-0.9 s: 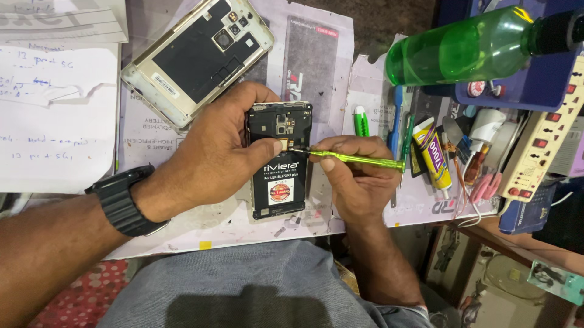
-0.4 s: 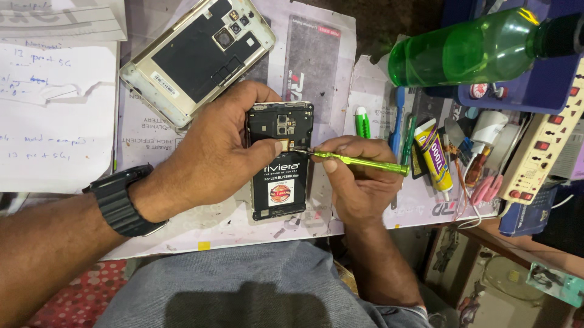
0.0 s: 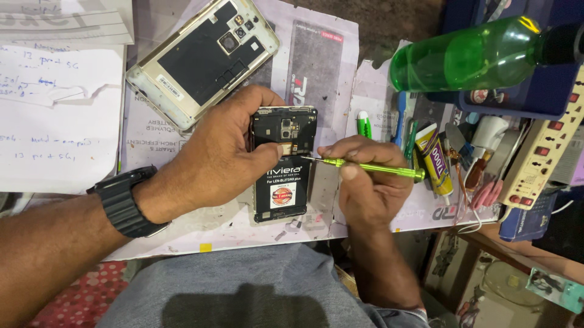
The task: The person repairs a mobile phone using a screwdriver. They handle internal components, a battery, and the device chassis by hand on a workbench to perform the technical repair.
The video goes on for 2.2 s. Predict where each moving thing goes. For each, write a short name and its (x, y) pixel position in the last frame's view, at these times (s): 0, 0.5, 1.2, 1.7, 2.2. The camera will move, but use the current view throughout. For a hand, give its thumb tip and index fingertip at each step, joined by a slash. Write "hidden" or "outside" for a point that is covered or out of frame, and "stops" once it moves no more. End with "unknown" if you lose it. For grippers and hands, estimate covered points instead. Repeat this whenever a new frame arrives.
yellow-green screwdriver: (367, 167) (312, 165) (306, 170) (320, 165) (375, 146)
left hand: (278, 148)/(287, 123) (276, 147)/(283, 120) (274, 148)/(281, 123) (274, 148)/(282, 122) (265, 153)/(283, 124)
right hand: (347, 166)/(357, 155) (294, 160)/(297, 139) (291, 162)/(287, 145) (297, 161)/(300, 144) (351, 143)/(343, 134)

